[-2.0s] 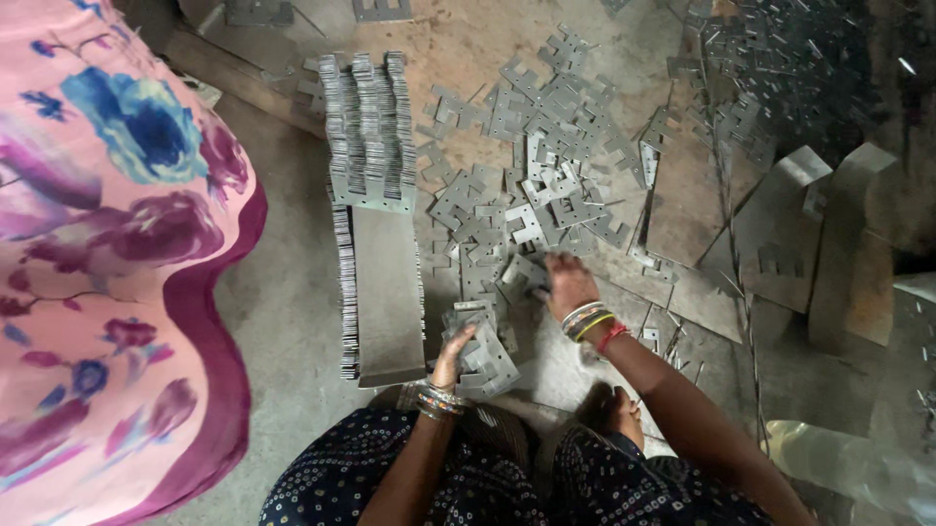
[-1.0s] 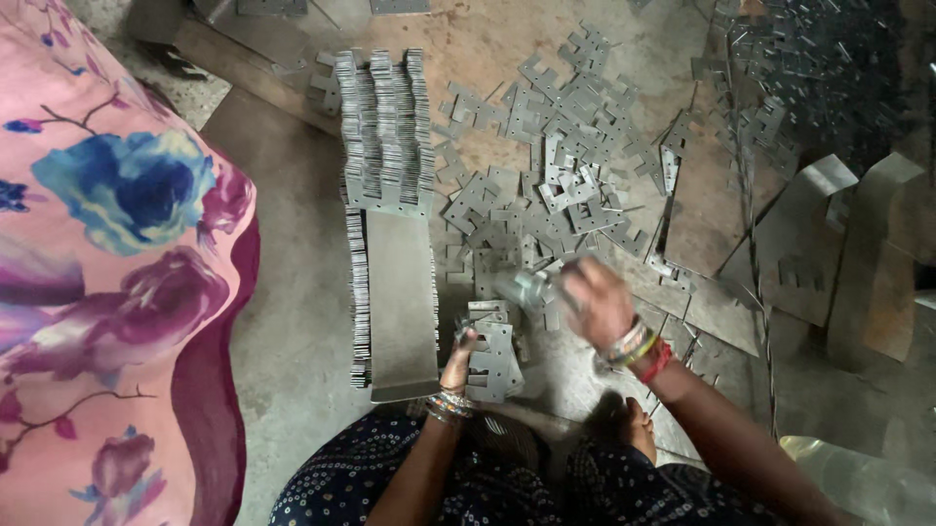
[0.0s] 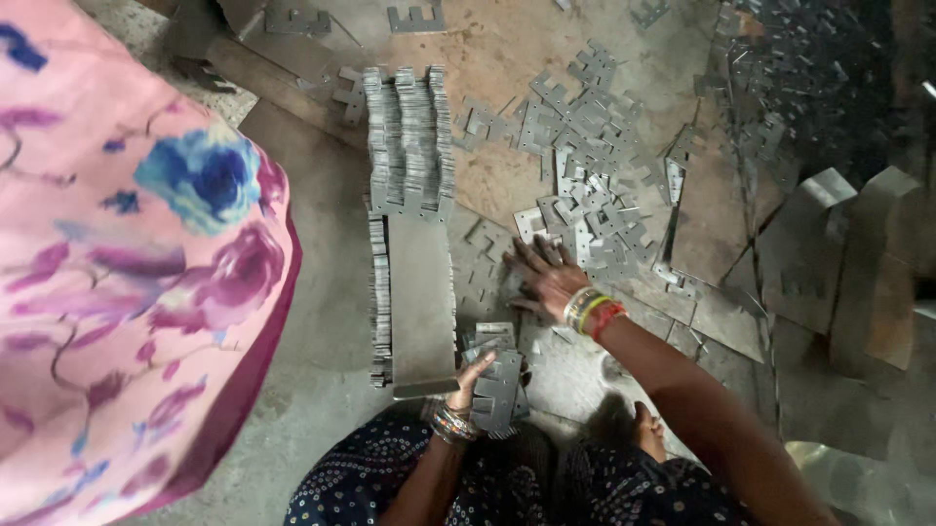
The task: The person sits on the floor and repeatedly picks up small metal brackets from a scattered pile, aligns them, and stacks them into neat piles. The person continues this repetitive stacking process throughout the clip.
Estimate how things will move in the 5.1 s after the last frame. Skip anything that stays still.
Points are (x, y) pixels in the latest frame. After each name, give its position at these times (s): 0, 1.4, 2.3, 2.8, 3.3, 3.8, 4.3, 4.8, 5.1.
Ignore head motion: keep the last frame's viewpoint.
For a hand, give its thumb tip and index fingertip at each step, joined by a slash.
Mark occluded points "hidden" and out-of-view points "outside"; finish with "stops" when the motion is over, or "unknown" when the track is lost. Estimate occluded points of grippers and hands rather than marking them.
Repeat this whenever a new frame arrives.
bundle of E-shaped metal brackets: (494, 383) (507, 356) (499, 357) (502, 354) (500, 354) (509, 352) (500, 356) (528, 360) (489, 284)
left hand: (491, 355)/(508, 359) (490, 337)/(503, 333) (487, 333)/(509, 338) (483, 333)/(503, 328) (478, 334)/(499, 325) (483, 336)/(495, 327) (483, 337)/(498, 331) (510, 337)/(521, 327) (490, 327)/(476, 267)
right hand: (514, 304)/(506, 253) (565, 339)/(578, 316) (576, 327)/(606, 308) (551, 358)/(576, 354) (557, 376)/(583, 359) (587, 330)/(596, 322) (599, 324)/(605, 313) (542, 371)/(545, 334) (528, 317)/(542, 266)

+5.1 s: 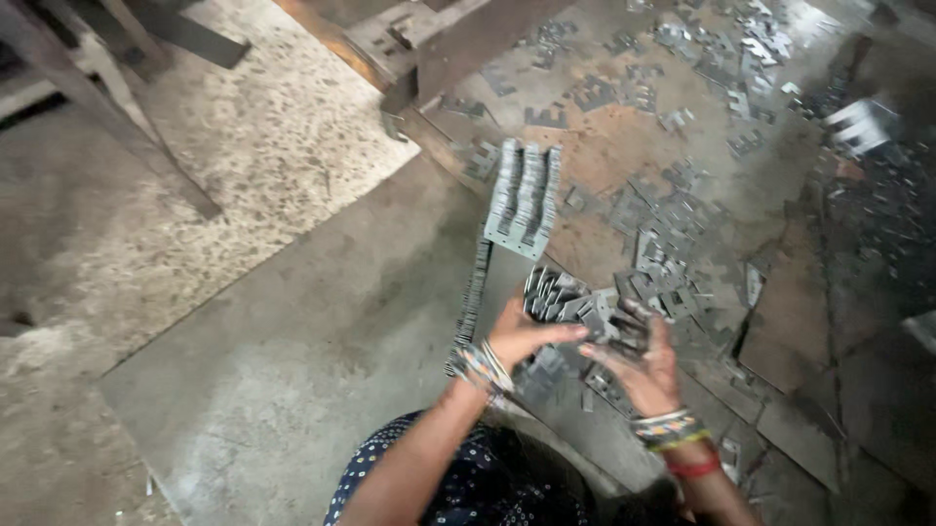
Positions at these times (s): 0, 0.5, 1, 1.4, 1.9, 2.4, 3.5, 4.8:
bundle of E-shaped metal brackets: (578, 310) (542, 316) (514, 316) (518, 334) (519, 329) (524, 326) (519, 273) (515, 256)
left hand: (575, 333)/(570, 292) (530, 347)/(518, 302) (466, 267)/(497, 273) (472, 279)/(491, 270) (481, 282)/(501, 268) (513, 303)/(507, 279) (508, 303)/(483, 232) (558, 417)/(558, 402)
right hand: (604, 348)/(623, 311) (524, 350)/(577, 281) (518, 355)/(554, 281) (525, 362)/(547, 299) (514, 368)/(551, 305) (516, 367)/(543, 305) (517, 305)/(564, 253) (638, 399)/(638, 384)

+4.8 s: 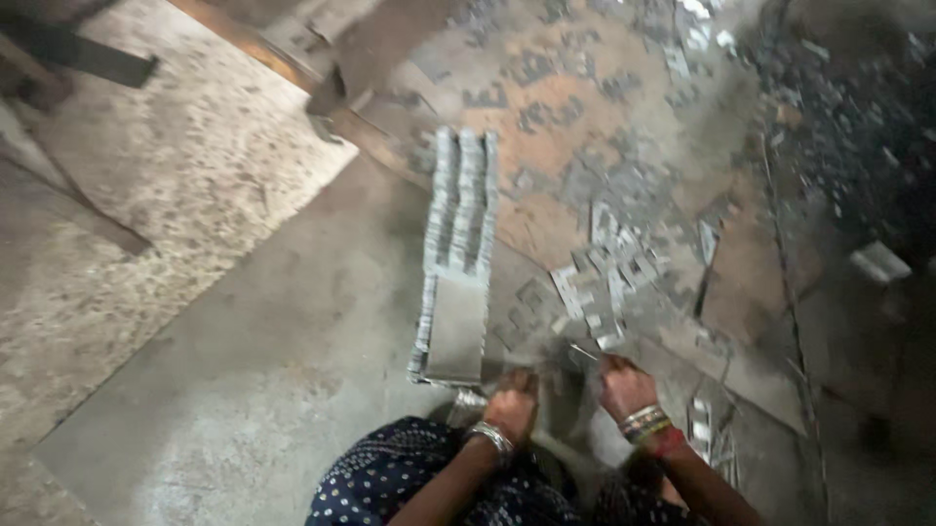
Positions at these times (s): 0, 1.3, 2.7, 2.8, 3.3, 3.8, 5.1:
left hand: (530, 409)/(528, 393) (510, 388)/(509, 379) (526, 368)/(530, 376) (525, 376)/(529, 378) (513, 355)/(542, 370) (530, 380)/(523, 370) (514, 355)/(533, 363)
right hand: (606, 380)/(604, 365) (541, 341)/(538, 317) (590, 365)/(588, 329) (591, 359)/(586, 325) (619, 362)/(601, 332) (625, 360)/(623, 341) (581, 366)/(580, 349)

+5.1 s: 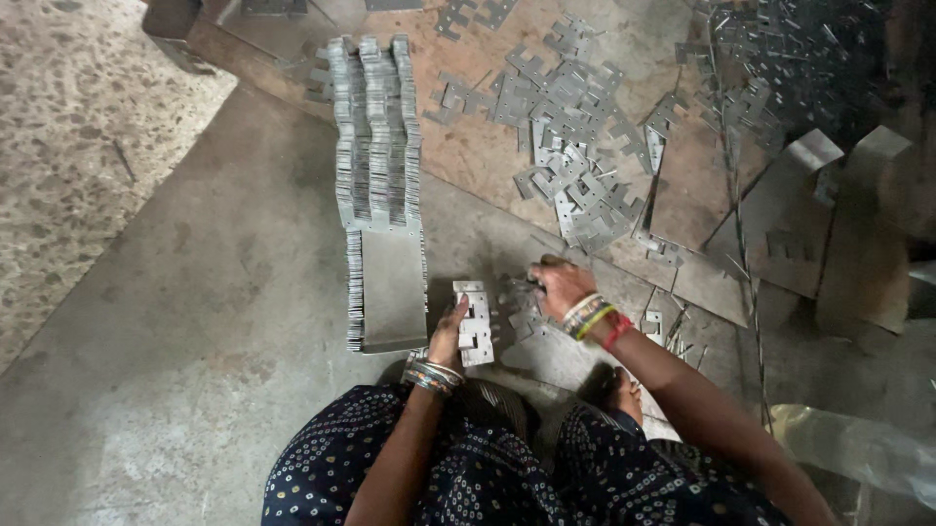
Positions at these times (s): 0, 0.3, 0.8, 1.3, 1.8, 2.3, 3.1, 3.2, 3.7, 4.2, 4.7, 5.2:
bundle of E-shaped metal brackets: (474, 323) (488, 325) (483, 319) (471, 325) (470, 327) (489, 333) (495, 323) (498, 323) (499, 327) (496, 333) (489, 330) (480, 325)
left hand: (463, 295)/(484, 300) (459, 293)/(498, 304) (466, 292)/(490, 296) (458, 298)/(475, 300) (460, 298)/(479, 303) (467, 299)/(500, 306) (479, 300)/(506, 310) (483, 300)/(509, 310) (482, 305)/(507, 321) (483, 307)/(509, 321) (476, 305)/(496, 307) (465, 298)/(491, 303)
right hand: (534, 296)/(531, 278) (586, 323)/(554, 295) (559, 312)/(569, 289) (521, 328)/(543, 288) (558, 271)/(579, 263) (554, 320)/(558, 305) (592, 201)/(629, 178) (581, 216)/(611, 193) (564, 158)/(602, 124) (545, 228)/(576, 178) (538, 311)/(558, 264) (555, 271)/(542, 242)

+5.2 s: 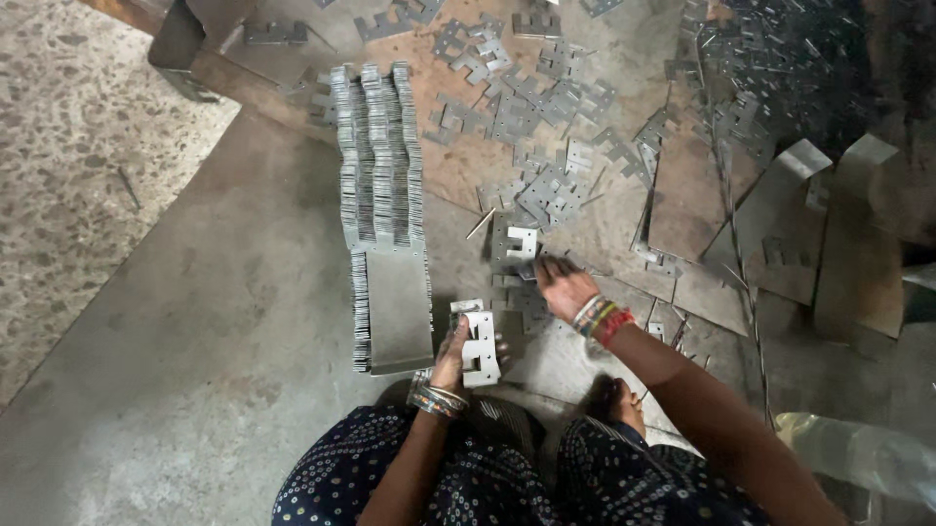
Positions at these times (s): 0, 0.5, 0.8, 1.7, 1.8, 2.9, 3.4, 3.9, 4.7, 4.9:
left hand: (461, 316)/(487, 320) (462, 321)/(478, 320) (453, 316)/(479, 315) (458, 311)/(488, 318) (450, 309)/(488, 316) (481, 332)/(471, 316) (476, 327)/(469, 313) (469, 317)/(482, 318) stops
right hand: (549, 286)/(536, 258) (489, 263)/(513, 249) (520, 282)/(523, 283) (527, 295)/(531, 286) (534, 334)/(517, 322) (539, 314)/(530, 282) (555, 284)/(555, 255) (553, 311)/(543, 296) (551, 314)/(547, 291) (567, 306)/(561, 274)

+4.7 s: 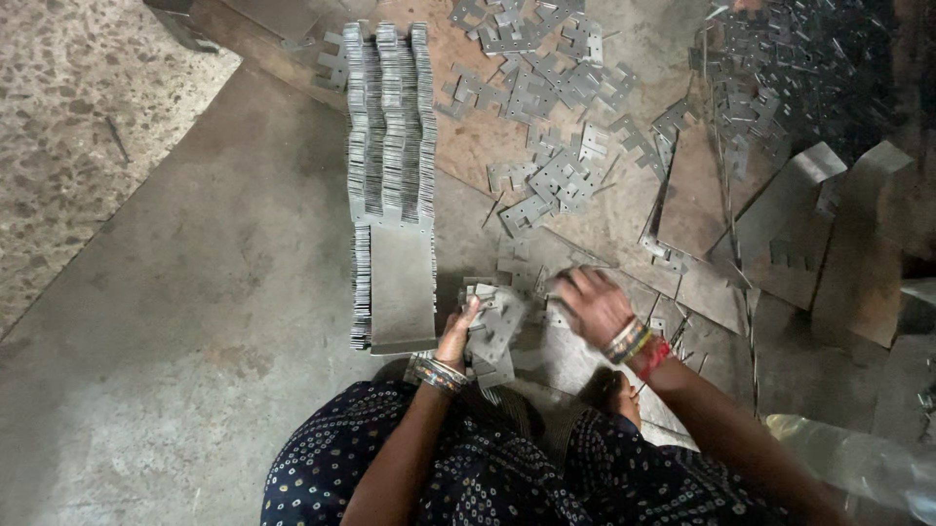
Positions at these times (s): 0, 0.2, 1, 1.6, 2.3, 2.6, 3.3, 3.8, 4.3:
bundle of E-shaped metal brackets: (491, 333) (487, 335) (486, 338) (491, 342) (491, 341) (490, 342) (491, 351) (493, 345) (491, 354)
left hand: (474, 300)/(485, 301) (479, 304)/(488, 302) (471, 297)/(490, 302) (471, 307)/(483, 307) (484, 318)/(488, 307) (477, 308)/(484, 306) (484, 329)/(495, 323) (485, 334)/(487, 323) (464, 321)/(481, 314)
right hand: (561, 303)/(559, 279) (576, 296)/(572, 263) (557, 311)/(545, 285) (557, 316)/(560, 303) (526, 278)/(562, 254) (532, 282)/(555, 264) (557, 217)/(582, 186) (541, 201)/(548, 163) (568, 281)/(574, 244)

